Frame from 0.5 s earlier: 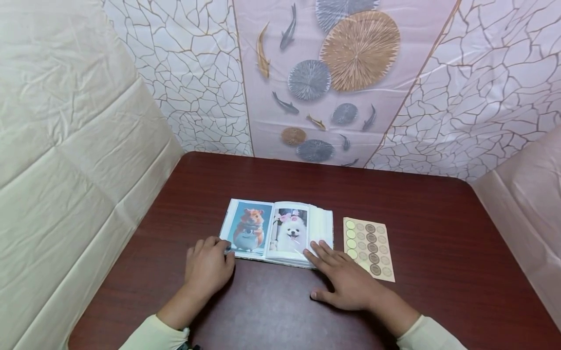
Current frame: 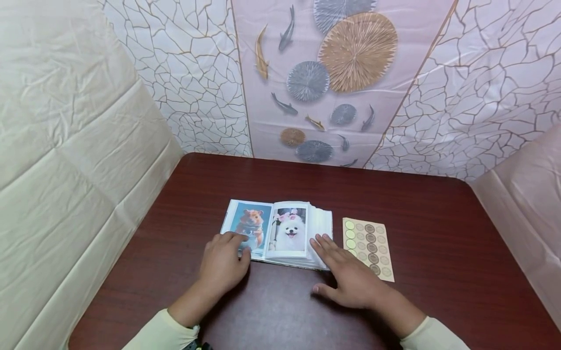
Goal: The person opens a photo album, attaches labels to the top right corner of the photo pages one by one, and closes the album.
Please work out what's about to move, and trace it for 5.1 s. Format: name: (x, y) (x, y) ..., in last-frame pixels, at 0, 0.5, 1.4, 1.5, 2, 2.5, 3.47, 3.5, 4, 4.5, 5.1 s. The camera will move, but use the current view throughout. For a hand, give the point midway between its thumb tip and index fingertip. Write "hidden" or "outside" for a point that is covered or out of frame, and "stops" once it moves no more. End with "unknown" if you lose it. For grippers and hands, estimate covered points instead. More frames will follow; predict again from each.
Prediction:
sheet of round gold stickers: (367, 249) (367, 249) (367, 249) (367, 249) (364, 247) (362, 249) (360, 248) (360, 248) (357, 250) stops
left hand: (254, 243) (292, 261) (327, 274) (330, 274) (344, 270) (350, 258) (358, 257) stops

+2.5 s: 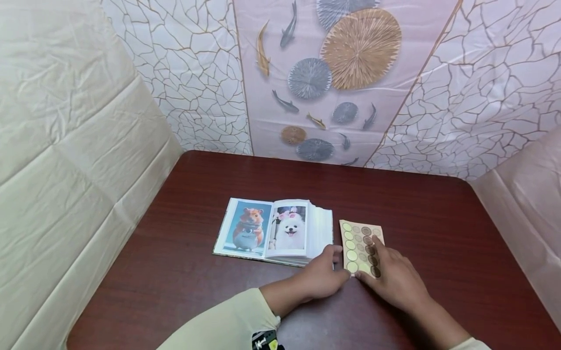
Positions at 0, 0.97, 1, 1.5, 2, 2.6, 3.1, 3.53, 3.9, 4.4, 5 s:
right hand: (369, 253) (366, 259) (365, 260) (364, 264) (369, 261) (367, 262) (367, 266) (367, 263) (366, 262) (370, 266) (370, 266)

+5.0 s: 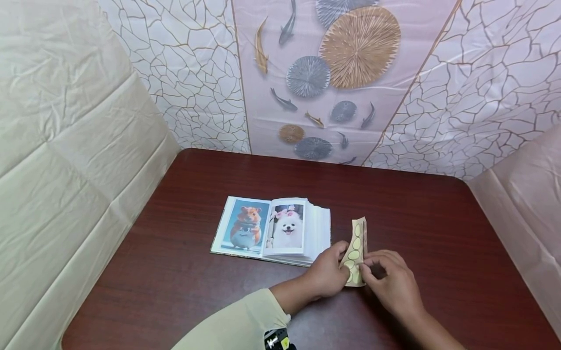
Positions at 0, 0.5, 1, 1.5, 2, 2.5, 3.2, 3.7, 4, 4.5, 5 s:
right hand: (367, 265) (367, 264) (367, 265) (370, 265) (367, 266) (367, 267) (369, 269) (373, 268) (374, 267) (380, 266) (380, 264)

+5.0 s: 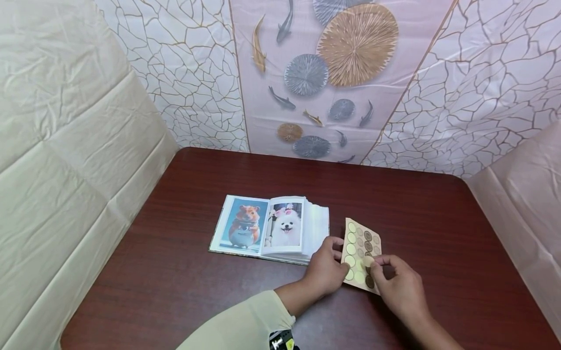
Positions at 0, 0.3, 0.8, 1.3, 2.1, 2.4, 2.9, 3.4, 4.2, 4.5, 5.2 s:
round gold sticker: (368, 262) (367, 261) (368, 255) (367, 252) (369, 246) (366, 243) (358, 238) (340, 226) (320, 215) (312, 212) (302, 207)
left hand: (349, 252) (351, 255) (352, 258) (353, 263) (307, 251) (308, 255) (307, 258) unknown
right hand: (378, 262) (375, 257) (376, 250) (376, 250) (376, 248) (374, 244) (366, 239) (352, 229) (332, 216) (324, 212) (312, 208)

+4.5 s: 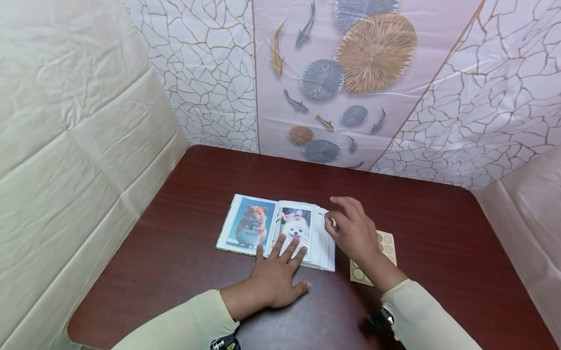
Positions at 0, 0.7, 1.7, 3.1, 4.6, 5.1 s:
round gold sticker: (322, 215) (312, 210) (302, 206) (287, 202) (280, 202) hidden
right hand: (334, 216) (322, 210) (311, 206) (296, 201) (288, 200) (285, 201)

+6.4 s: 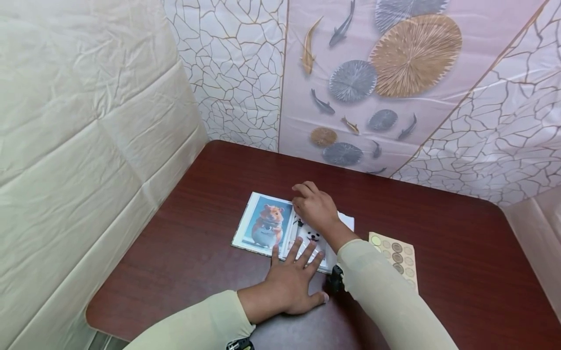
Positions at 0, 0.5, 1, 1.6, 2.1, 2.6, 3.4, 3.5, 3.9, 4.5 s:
right hand: (300, 203) (299, 204) (298, 204) (298, 205) (295, 205) (296, 208) (296, 215) (298, 216) (309, 214) (325, 224)

